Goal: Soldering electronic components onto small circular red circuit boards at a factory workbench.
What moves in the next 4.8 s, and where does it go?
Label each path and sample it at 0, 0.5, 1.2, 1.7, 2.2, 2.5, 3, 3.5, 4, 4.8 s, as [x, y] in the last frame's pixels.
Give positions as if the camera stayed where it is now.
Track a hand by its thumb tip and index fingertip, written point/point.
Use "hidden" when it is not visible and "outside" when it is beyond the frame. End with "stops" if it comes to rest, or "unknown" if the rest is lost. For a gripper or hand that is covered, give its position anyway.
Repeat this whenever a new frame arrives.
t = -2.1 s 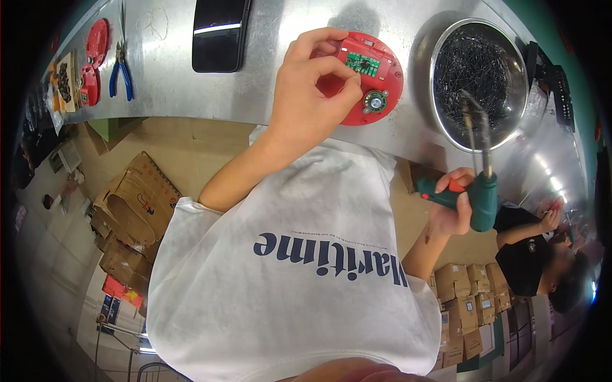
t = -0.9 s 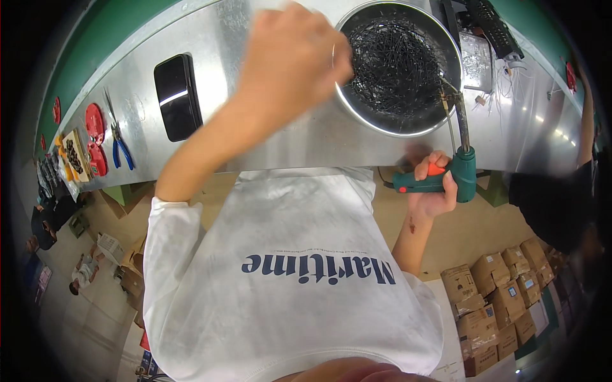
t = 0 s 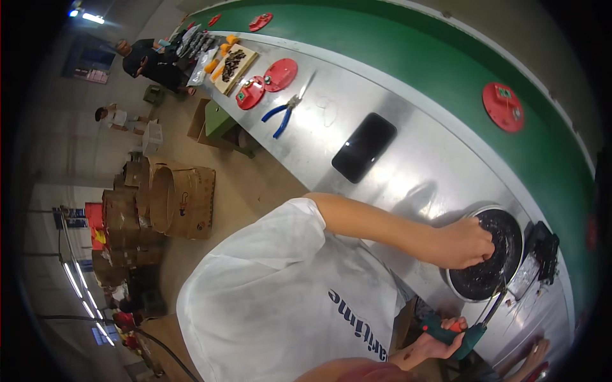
green soldering gun: [469, 340] [470, 345] [466, 315] [478, 317] [487, 332] [481, 352] [475, 342] [460, 319] [458, 293] [458, 275]
red disc with circuit board: [260, 21] [260, 21] [260, 21] [260, 21] [285, 20] [294, 23] [423, 123] [427, 232] stops
left hand: [480, 263]/[481, 260] [481, 274]/[482, 270] [423, 293]/[429, 288] [388, 194]/[392, 161] [303, 31]/[290, 26] [288, 24]/[278, 22] [411, 141]/[427, 128] [411, 237]/[411, 228] [412, 249]/[413, 243] [405, 262]/[414, 258]
right hand: [462, 335]/[462, 324] [466, 337]/[466, 326] [440, 295]/[462, 292] [455, 302]/[469, 296] [465, 320]/[476, 318] [467, 334]/[477, 330] [456, 322]/[471, 322] [430, 304]/[454, 297] [420, 283]/[444, 273] [423, 262]/[442, 256]

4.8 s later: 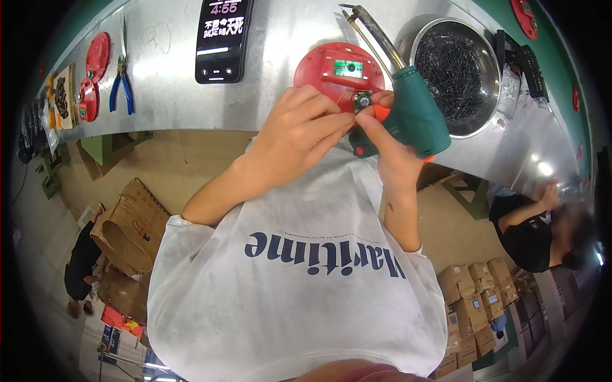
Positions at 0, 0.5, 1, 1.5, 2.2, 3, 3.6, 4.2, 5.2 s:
green soldering gun: [418, 111] [417, 107] [415, 97] [415, 95] [440, 161] [436, 165] [470, 178] [482, 179] [482, 176]
left hand: [339, 129]/[346, 119] [343, 128]/[351, 114] [342, 123]/[346, 112] [346, 121]/[351, 110] [340, 91]/[338, 86] [339, 91]/[338, 88] [340, 89]/[338, 88] [336, 92]/[333, 91] outside
right hand: [362, 117]/[381, 97] [364, 115]/[380, 94] [369, 105]/[379, 90] [368, 108]/[377, 90] [410, 164]/[407, 146] [401, 166]/[405, 149] [450, 182]/[457, 152] [466, 180]/[461, 166] [469, 171]/[464, 158]

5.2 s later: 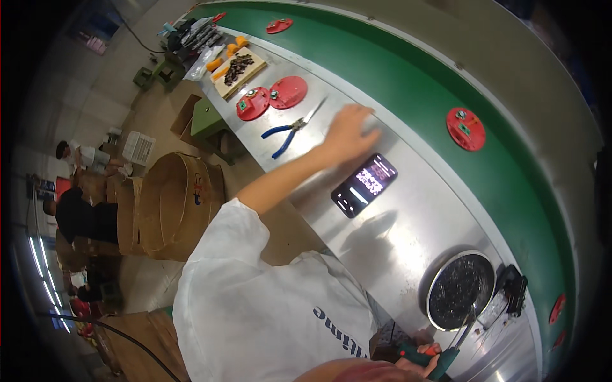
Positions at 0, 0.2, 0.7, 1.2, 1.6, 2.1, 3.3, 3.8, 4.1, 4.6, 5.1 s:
green soldering gun: [444, 362] [455, 351] [436, 365] [419, 376] [432, 366] [432, 360] [427, 349] [447, 322] [448, 311] [450, 311] [438, 295]
red disc with circuit board: [279, 26] [279, 26] [282, 32] [279, 28] [411, 188] [420, 255] [420, 255] [420, 255] [420, 255] [420, 255] [409, 260]
thin black wire piece: hidden hidden hidden hidden hidden hidden hidden [410, 309] [410, 295] hidden hidden
left hand: [376, 132]/[370, 111] [322, 71]/[312, 63] [284, 40]/[268, 36] [275, 28]/[270, 26] [393, 174]/[415, 173] [451, 256]/[459, 253] [471, 281]/[473, 279] [403, 305]/[407, 304] [397, 289]/[401, 288] [398, 267]/[405, 258] [398, 276]/[398, 275]
right hand: [436, 356]/[437, 347] [444, 342]/[442, 337] [466, 313]/[463, 307] [427, 378]/[425, 370] [428, 367]/[430, 359] [429, 357]/[429, 348] [424, 346]/[423, 337] [426, 313]/[436, 305] [422, 304]/[434, 295] [419, 300]/[439, 293] [406, 286]/[424, 280]

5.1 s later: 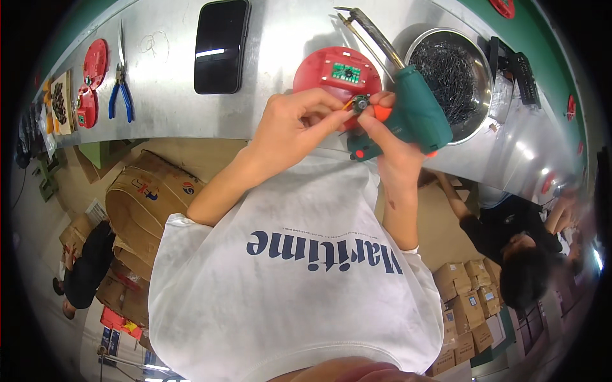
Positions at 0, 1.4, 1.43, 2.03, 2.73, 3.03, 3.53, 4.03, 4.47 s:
green soldering gun: [419, 109] [410, 102] [409, 103] [409, 102] [430, 164] [429, 165] [430, 168] [443, 174] [474, 188]
left hand: [343, 113]/[343, 110] [344, 127]/[345, 119] [344, 127]/[345, 120] [344, 127]/[344, 122] [333, 97]/[332, 92] [333, 96]/[333, 92] [333, 95]/[331, 93] [332, 94]/[330, 93] [327, 94]/[324, 92]
right hand: [365, 118]/[384, 97] [365, 116]/[374, 98] [364, 116]/[373, 98] [362, 114]/[373, 97] [398, 165]/[395, 152] [399, 166]/[395, 157] [404, 165]/[399, 164] [415, 174]/[413, 154] [460, 191]/[455, 174]

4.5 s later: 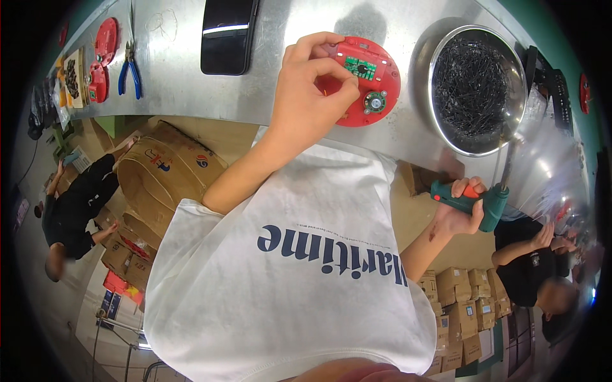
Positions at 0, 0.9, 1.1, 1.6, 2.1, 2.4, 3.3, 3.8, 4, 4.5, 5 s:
green soldering gun: [492, 205] [481, 198] [480, 196] [476, 192] [479, 194] [478, 155] [488, 115] [486, 108] [477, 98] [474, 182] [465, 171]
red disc with circuit board: [358, 81] outside outside [527, 14] stops
left hand: [352, 83]/[349, 80] outside [444, 79]/[456, 71] [475, 92]/[472, 81] [408, 131]/[417, 133] [394, 153]/[394, 153] unknown
right hand: [478, 205]/[476, 186] [469, 197]/[466, 180] [469, 195]/[465, 179] [466, 191]/[464, 173] [459, 182]/[461, 165] [433, 142]/[455, 123] [445, 113]/[462, 98] [441, 104]/[455, 88] [429, 101]/[448, 85] [419, 168]/[452, 147] [414, 170]/[441, 148]

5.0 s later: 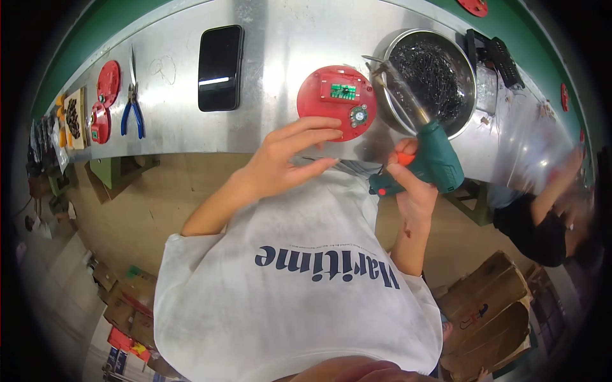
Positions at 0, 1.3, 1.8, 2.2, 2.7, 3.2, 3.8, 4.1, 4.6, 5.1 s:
green soldering gun: [436, 157] [406, 119] [402, 116] [413, 126] [432, 172] [430, 173] [427, 185] [434, 186] [458, 193] [479, 185]
left hand: [326, 157]/[336, 133] [348, 146]/[350, 137] [347, 144]/[347, 137] [335, 134]/[341, 126] [337, 113]/[337, 109] [337, 114]/[337, 108] [338, 113]/[337, 108] [338, 112]/[336, 106] [336, 115]/[336, 109] [329, 110]/[332, 86]
right hand: [391, 170]/[409, 144] [362, 135]/[373, 117] [362, 132]/[370, 116] [377, 134]/[380, 122] [403, 176]/[400, 166] [401, 178]/[397, 172] [394, 190]/[398, 181] [399, 188]/[403, 174] [439, 194]/[441, 170] [463, 186]/[457, 173]

